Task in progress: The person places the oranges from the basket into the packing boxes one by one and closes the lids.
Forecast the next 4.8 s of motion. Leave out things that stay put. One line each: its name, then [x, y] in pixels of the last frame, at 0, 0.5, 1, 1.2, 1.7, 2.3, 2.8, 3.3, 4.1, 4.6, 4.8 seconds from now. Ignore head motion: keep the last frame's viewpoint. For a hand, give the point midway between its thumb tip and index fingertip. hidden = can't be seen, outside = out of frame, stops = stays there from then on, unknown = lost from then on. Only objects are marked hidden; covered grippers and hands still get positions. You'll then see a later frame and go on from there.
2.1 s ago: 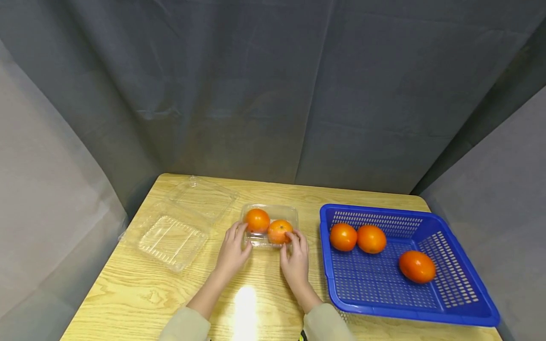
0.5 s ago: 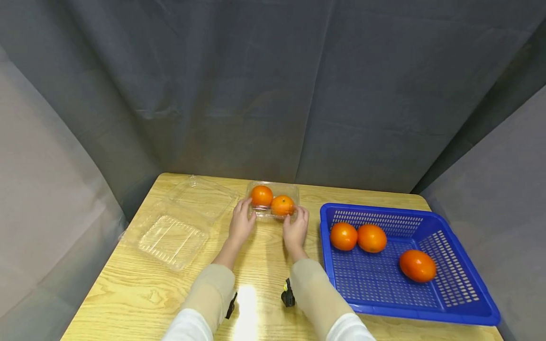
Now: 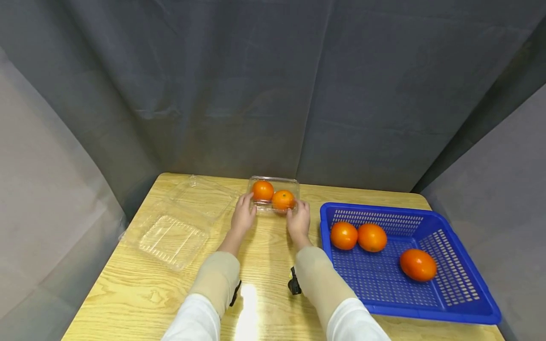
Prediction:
left hand: [263, 198] [264, 195] [263, 195] [263, 195] [257, 199] [246, 207] [223, 207] [191, 210] [161, 214] [160, 218] [159, 220]
right hand: [299, 203] [299, 200] [299, 200] [299, 200] [299, 199] [287, 209] [269, 217] [251, 224] [226, 241] [217, 246] [216, 246]

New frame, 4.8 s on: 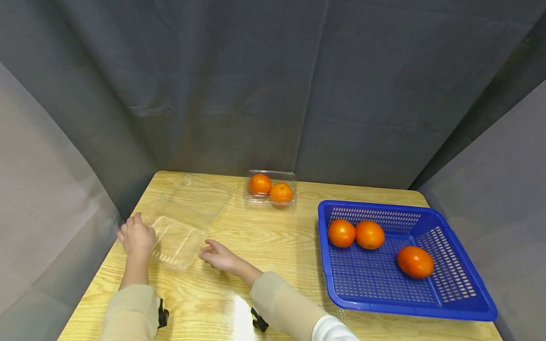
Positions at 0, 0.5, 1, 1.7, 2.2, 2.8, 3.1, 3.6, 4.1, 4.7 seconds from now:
open clear clamshell box: [183, 223] [188, 225] [193, 228] [196, 231] [199, 234] [201, 237] [201, 239] [202, 239] [202, 236] [211, 230]
left hand: [155, 219] [156, 228] [157, 235] [165, 241] [174, 233] [179, 221] [183, 221] [183, 222] [182, 220] [191, 214]
right hand: [213, 245] [219, 242] [226, 244] [236, 248] [242, 249] [246, 255] [247, 257] [247, 258] [247, 258] [254, 257]

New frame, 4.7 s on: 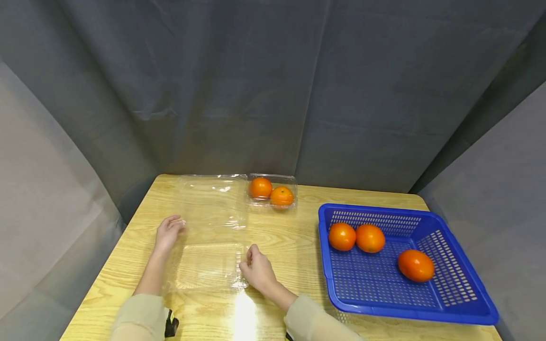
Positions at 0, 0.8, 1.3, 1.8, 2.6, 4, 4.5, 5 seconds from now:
open clear clamshell box: [212, 233] [228, 228] [239, 226] [247, 225] [256, 226] stops
left hand: [192, 217] [211, 210] [220, 209] [229, 207] [237, 207] [233, 225] [232, 240] [232, 244]
right hand: [255, 260] [269, 255] [277, 255] [287, 254] [296, 252] [300, 251] stops

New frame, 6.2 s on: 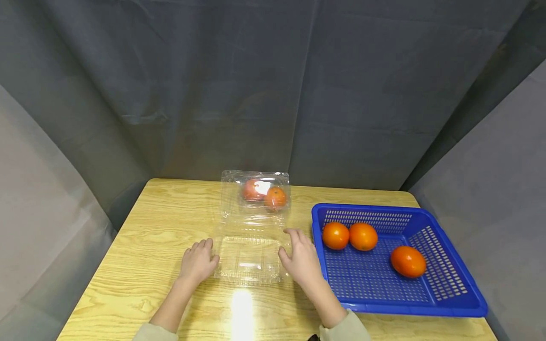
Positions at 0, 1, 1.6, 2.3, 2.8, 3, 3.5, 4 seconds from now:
round orange: [335, 236] [335, 236] [335, 236] [335, 235] [335, 235] [335, 234] [336, 229] [334, 219]
right hand: [291, 237] [339, 223] [337, 224] [333, 231] [334, 231] [334, 231] [336, 226] [336, 216]

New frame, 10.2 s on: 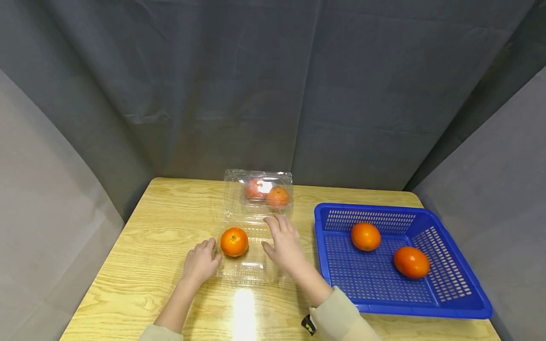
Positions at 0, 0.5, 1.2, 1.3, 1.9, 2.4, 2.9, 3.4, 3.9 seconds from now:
oval reddish orange: [411, 262] [411, 262] [411, 262] [411, 262] [411, 262] [408, 259] [407, 260] [406, 261] [405, 251]
right hand: [272, 230] [309, 227] [372, 233] [380, 235] [408, 247] [409, 253] [409, 254] [407, 255] [408, 246]

